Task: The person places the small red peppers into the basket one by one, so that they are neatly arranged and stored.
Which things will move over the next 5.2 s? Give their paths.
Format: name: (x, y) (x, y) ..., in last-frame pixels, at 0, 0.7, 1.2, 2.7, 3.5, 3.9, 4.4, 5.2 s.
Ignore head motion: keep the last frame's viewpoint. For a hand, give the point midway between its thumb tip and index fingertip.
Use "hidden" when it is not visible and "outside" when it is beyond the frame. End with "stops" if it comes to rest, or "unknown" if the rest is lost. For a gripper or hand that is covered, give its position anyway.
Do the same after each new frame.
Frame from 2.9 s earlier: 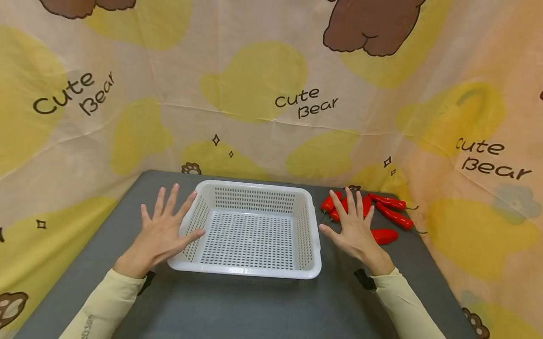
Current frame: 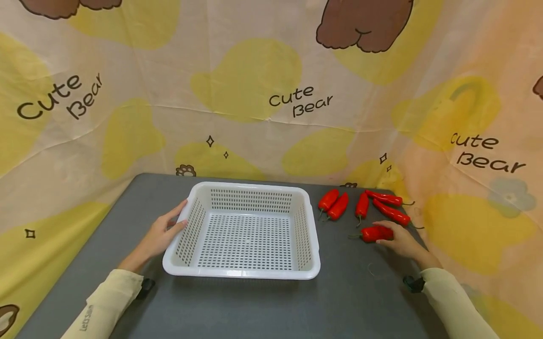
red pepper: (377, 234) (375, 232) (376, 221) (364, 199) (314, 181) (295, 174) (267, 185) (223, 205)
right hand: (372, 233) (372, 233) (374, 223) (360, 194) (311, 176) (292, 169) (263, 177) (218, 199)

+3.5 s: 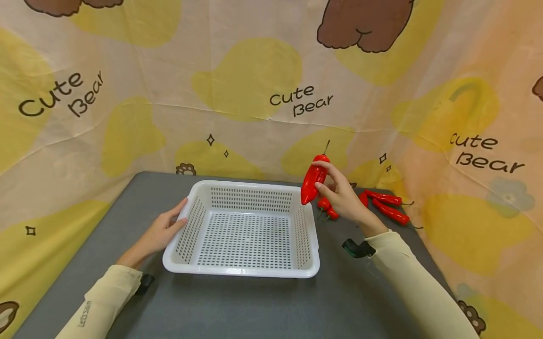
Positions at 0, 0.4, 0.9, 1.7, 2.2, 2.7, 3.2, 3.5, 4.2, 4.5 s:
red pepper: (314, 180) (295, 173) (267, 183) (223, 204) (215, 219) (209, 237) stops
right hand: (311, 175) (292, 168) (263, 176) (218, 198) (210, 211) (203, 229) (199, 235) (197, 237) (201, 236) (203, 230)

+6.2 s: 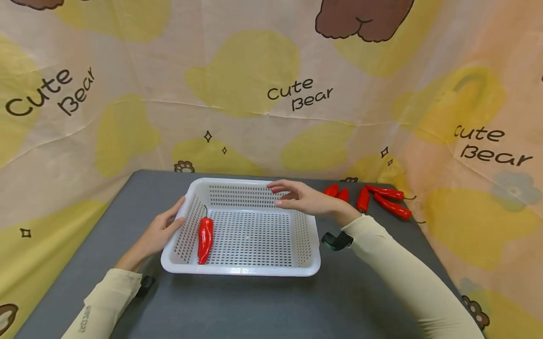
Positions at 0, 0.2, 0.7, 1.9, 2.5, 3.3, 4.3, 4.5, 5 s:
red pepper: (343, 197) (343, 197) (343, 197) (343, 197) (339, 205) (338, 208) (344, 190) (343, 187) (330, 185)
right hand: (268, 198) (283, 192) (316, 190) (336, 207) (336, 208) (335, 209) (340, 175) (339, 174) (323, 178)

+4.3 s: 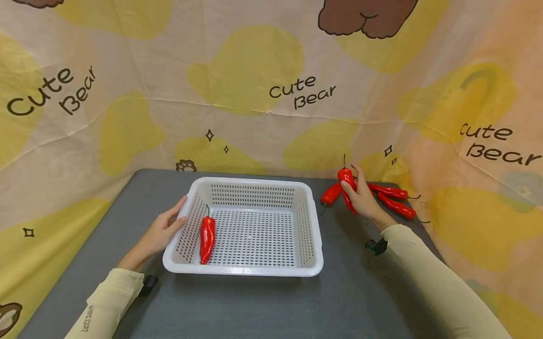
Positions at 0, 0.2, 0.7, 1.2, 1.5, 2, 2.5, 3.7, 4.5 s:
red pepper: (348, 189) (346, 186) (333, 183) (313, 179) (299, 173) (273, 172) (250, 180) (226, 215) (222, 236)
right hand: (343, 175) (342, 173) (326, 177) (307, 171) (292, 166) (266, 165) (243, 170) (218, 205) (216, 227)

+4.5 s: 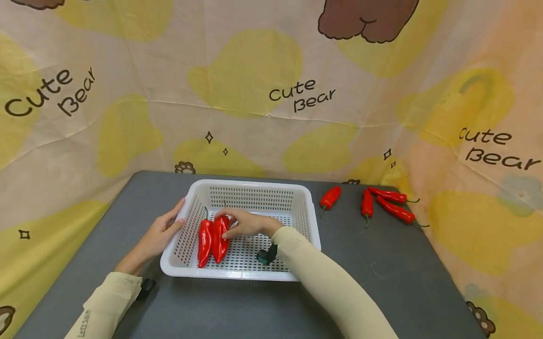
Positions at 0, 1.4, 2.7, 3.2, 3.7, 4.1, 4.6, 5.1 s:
right hand: (215, 229) (217, 226) (279, 177) (306, 177) (323, 188) (328, 196) (329, 199) (328, 201)

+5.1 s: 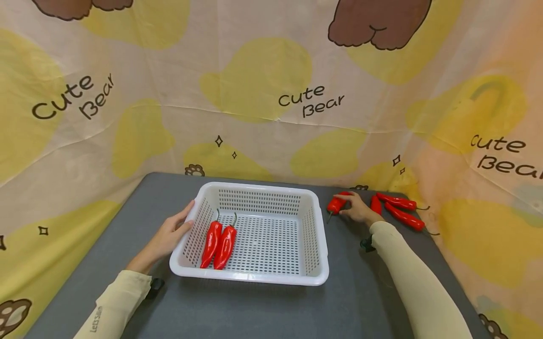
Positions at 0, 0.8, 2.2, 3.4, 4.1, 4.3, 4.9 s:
red pepper: (337, 204) (338, 203) (343, 193) (322, 179) (299, 185) (294, 186) (279, 187)
right hand: (335, 205) (336, 202) (341, 185) (319, 173) (296, 179) (290, 179) (276, 181)

